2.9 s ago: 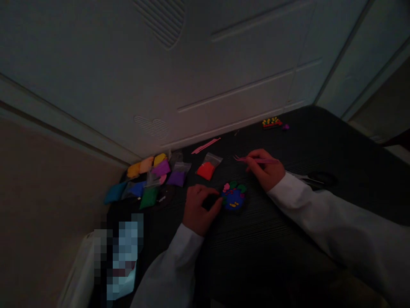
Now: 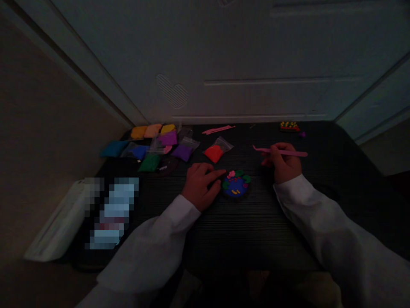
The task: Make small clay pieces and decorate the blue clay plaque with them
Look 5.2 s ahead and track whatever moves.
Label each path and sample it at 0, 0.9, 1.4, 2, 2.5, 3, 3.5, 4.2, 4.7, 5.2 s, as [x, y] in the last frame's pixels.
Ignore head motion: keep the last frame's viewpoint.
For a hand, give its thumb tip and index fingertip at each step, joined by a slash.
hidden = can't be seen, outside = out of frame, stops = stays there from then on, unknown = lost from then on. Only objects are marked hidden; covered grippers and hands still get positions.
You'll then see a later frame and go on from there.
pink tweezers: [281, 151] [280, 153] [280, 152] [281, 152] [281, 152] [281, 152] [281, 152] [281, 152] [270, 164] [263, 171]
left hand: [219, 181]/[225, 171] [216, 182]/[223, 179] [215, 184]/[222, 181] [216, 185]/[221, 181] [216, 184]/[222, 180] [217, 186]/[222, 182] [216, 186]/[220, 188] stops
right hand: [271, 145]/[272, 148] [270, 146]/[271, 148] [269, 147]/[271, 148] [270, 148]/[273, 147] [270, 147]/[272, 147] [270, 147]/[272, 147] [269, 147]/[271, 147] [270, 147]/[272, 148] [265, 163]/[263, 158] [261, 176]/[253, 170]

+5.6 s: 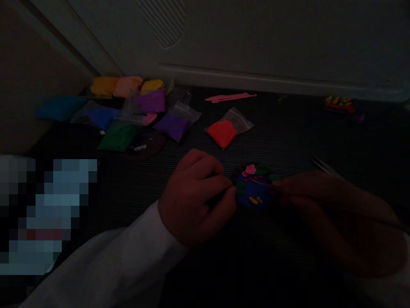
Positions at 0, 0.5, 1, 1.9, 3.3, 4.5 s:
pink tweezers: [327, 203] [326, 181] [326, 183] [315, 186] [309, 184] [312, 184]
right hand: [295, 202]/[280, 195] [299, 185]/[291, 175] [293, 189]/[285, 182] [278, 189]/[271, 182] stops

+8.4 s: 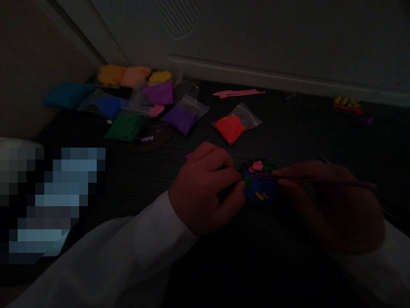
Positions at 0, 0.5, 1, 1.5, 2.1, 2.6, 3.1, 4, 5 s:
pink tweezers: [314, 180] [320, 181] [332, 178] [375, 142] [368, 142] [369, 143] [368, 143] [363, 142] [322, 146]
small magenta clay lump: [188, 156] [188, 156] [188, 156] hidden hidden hidden hidden hidden [203, 148]
left hand: [244, 185]/[241, 186] [244, 185]/[243, 185] [239, 184]/[242, 183] [236, 183]/[243, 178] [237, 188]/[246, 182] [233, 177]/[240, 171] [231, 178]/[241, 174] [196, 151]/[200, 140] [204, 145]/[207, 142]
right hand: [282, 185]/[276, 174] [285, 186]/[277, 176] [292, 186]/[289, 176] [327, 151]/[345, 138] [321, 153]/[336, 138] [324, 151]/[338, 137] [322, 151]/[337, 137] [323, 149]/[334, 137] [309, 152]/[305, 130]

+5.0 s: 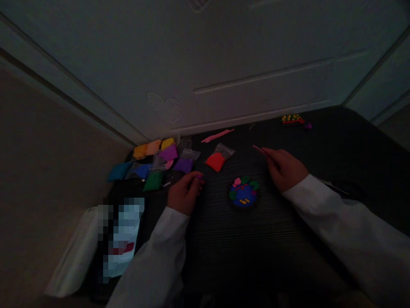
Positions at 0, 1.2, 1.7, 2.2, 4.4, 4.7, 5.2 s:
bag of dark purple clay: [186, 162] [183, 158] [225, 233] [266, 243] [198, 173] stops
bag of magenta clay: [167, 154] [167, 154] [167, 154] [167, 154] [176, 154] [158, 143] hidden
small magenta clay lump: [201, 180] hidden hidden outside hidden hidden hidden
left hand: [201, 178]/[203, 175] [186, 169]/[186, 166] [211, 267]/[214, 270] outside/[215, 272] [163, 142]/[161, 138] [147, 133]/[151, 135] unknown
right hand: [269, 161]/[262, 148] [272, 159]/[266, 152] [274, 244]/[254, 223] [315, 291]/[299, 272] [224, 240]/[218, 232] [228, 239]/[222, 229] unknown

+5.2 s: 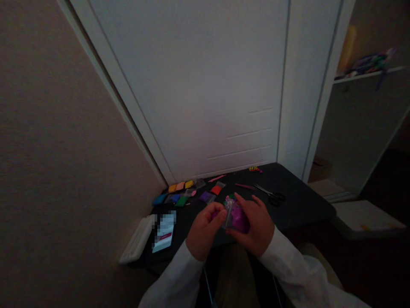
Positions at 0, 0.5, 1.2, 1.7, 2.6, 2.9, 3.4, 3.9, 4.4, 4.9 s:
bag of magenta clay: [235, 216] [241, 180] [222, 80] [237, 63] [228, 96] [232, 103] [232, 102] [244, 100] [245, 106] [244, 102]
small magenta clay lump: hidden hidden hidden hidden hidden hidden hidden hidden [223, 117] [234, 120]
left hand: [226, 211]/[225, 217] [233, 175]/[234, 180] [213, 89]/[214, 103] [226, 73]/[227, 84] [237, 108]/[242, 119] [241, 116]/[244, 125] [236, 123]/[235, 126] [237, 127]/[237, 131] [229, 116]/[225, 116] [238, 121]/[237, 122]
right hand: [228, 234]/[234, 196] [235, 193]/[236, 172] [222, 101]/[214, 86] [237, 98]/[226, 78] [243, 113]/[237, 112] [247, 121]/[245, 125] [247, 114]/[243, 114] [244, 124]/[238, 116] [244, 129]/[239, 122] [244, 128]/[238, 116]

